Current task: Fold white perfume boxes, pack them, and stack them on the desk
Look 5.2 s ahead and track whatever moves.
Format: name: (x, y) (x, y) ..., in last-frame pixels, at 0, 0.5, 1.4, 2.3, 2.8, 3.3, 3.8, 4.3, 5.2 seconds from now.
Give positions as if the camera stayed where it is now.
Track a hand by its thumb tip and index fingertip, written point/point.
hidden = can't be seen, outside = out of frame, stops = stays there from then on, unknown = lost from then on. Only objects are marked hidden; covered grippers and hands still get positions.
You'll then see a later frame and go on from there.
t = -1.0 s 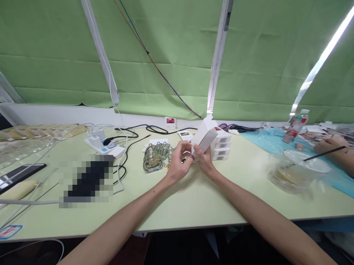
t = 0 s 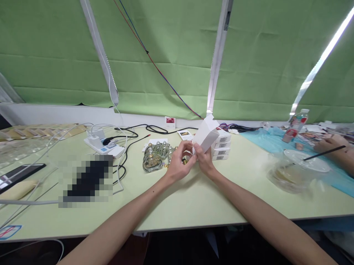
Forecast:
left hand: (197, 155)/(195, 147) (197, 152)/(194, 146) (199, 153)/(192, 148) (200, 154)/(194, 148) (198, 154)/(194, 149) (199, 155)/(194, 149) (197, 152)/(193, 149) (192, 147)/(194, 148) (194, 149)/(193, 145)
right hand: (195, 143)/(196, 143) (196, 143)/(195, 141) (196, 143)/(192, 138) (199, 142)/(194, 136) (202, 141)/(198, 135) (202, 140)/(199, 138) (201, 141)/(199, 138) (199, 142)/(198, 140) (195, 143)/(198, 140)

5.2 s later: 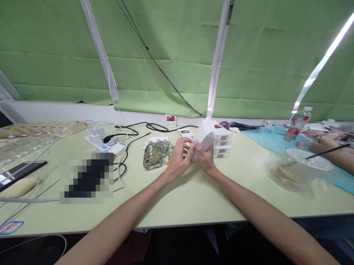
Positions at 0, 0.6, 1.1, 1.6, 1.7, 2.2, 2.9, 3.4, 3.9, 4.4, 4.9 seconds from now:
right hand: (195, 141)/(198, 137) (191, 143)/(201, 130) (191, 143)/(201, 129) (189, 144)/(200, 129) (189, 144)/(199, 128) (189, 144)/(198, 128) (188, 145)/(198, 129) (195, 142)/(202, 133) (196, 142)/(203, 132) (198, 143)/(201, 135) (201, 140)/(198, 136)

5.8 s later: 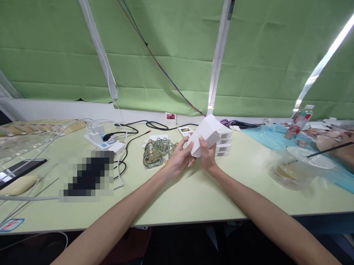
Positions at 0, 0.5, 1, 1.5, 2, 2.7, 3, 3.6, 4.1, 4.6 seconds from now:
white perfume box: (206, 135) (204, 135) (203, 135) (204, 135) (205, 135) (206, 134) (207, 134) (208, 134) (212, 136) (198, 142)
flat white box blank with printed text: hidden hidden hidden hidden (191, 145) (191, 145) (191, 145) (191, 145) (191, 145) (184, 135)
left hand: (196, 143)/(193, 141) (196, 142)/(193, 141) (195, 141)/(192, 145) (189, 136)/(191, 141) (188, 145)/(189, 144) (190, 147)/(190, 148) (193, 153)/(191, 151) (191, 155)/(192, 153) (188, 150)/(191, 154) (181, 139)/(185, 141)
right hand: (199, 137)/(196, 134) (198, 137)/(196, 133) (195, 139)/(197, 136) (200, 136)/(200, 136) (196, 138)/(206, 127) (197, 135)/(208, 126) (199, 134)/(211, 125) (200, 134)/(212, 126) (198, 143)/(217, 127) (185, 155)/(200, 132)

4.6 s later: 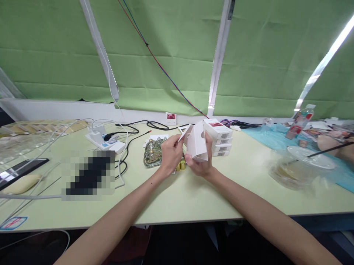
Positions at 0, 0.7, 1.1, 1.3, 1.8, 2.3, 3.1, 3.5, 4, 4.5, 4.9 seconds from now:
white perfume box: (199, 142) (203, 140) stops
left hand: (182, 139)/(186, 141) (181, 131)/(182, 139) (181, 134)/(180, 124) (180, 135)/(183, 127) (183, 136)/(184, 134) (186, 138)/(183, 131) (184, 142)/(182, 129) (184, 141)/(182, 130) (182, 141)/(180, 131) stops
right hand: (186, 154)/(200, 132) (191, 150)/(209, 129) (192, 151)/(208, 130) unknown

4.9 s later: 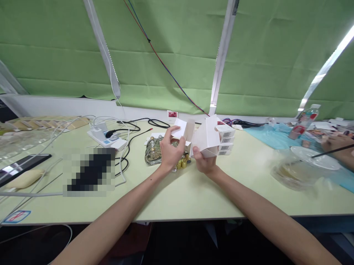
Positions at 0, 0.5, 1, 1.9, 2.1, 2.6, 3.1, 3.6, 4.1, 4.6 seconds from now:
flat white box blank with printed text: (184, 131) (183, 130) (184, 131) (184, 133) (184, 133) (185, 134) (185, 133) (186, 134) (189, 135) (190, 136)
left hand: (182, 138)/(181, 129) (181, 136)/(178, 128) (181, 137)/(180, 131) (181, 138)/(181, 133) (182, 139)/(181, 133) (182, 140)/(182, 133) (183, 140)/(182, 133) (184, 140)/(183, 133) (189, 140)/(186, 133) (191, 142)/(192, 136)
right hand: (193, 148)/(212, 127) (194, 148)/(210, 126) (193, 147)/(208, 126) (191, 145)/(205, 125) (190, 145)/(204, 125) (190, 145)/(203, 126) (191, 144)/(204, 125) (192, 143)/(204, 125) (197, 141)/(214, 124) (197, 143)/(215, 125)

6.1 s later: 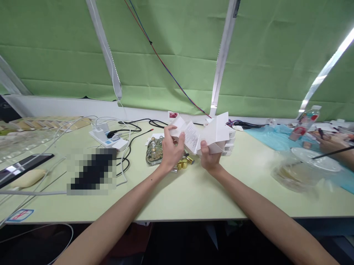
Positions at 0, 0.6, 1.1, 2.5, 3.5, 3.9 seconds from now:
white perfume box: (216, 135) (217, 135) (218, 135) hidden (206, 131) (206, 130)
flat white box blank with printed text: (188, 135) (192, 148) (194, 159) (193, 165) (191, 162) (191, 162)
left hand: (184, 133)/(178, 130) (195, 143)/(189, 133) (196, 151)/(195, 140) (196, 151)/(195, 148) (196, 143)/(189, 142) (196, 143)/(190, 141)
right hand: (200, 142)/(219, 125) (204, 141)/(221, 123) (207, 139)/(215, 126) unknown

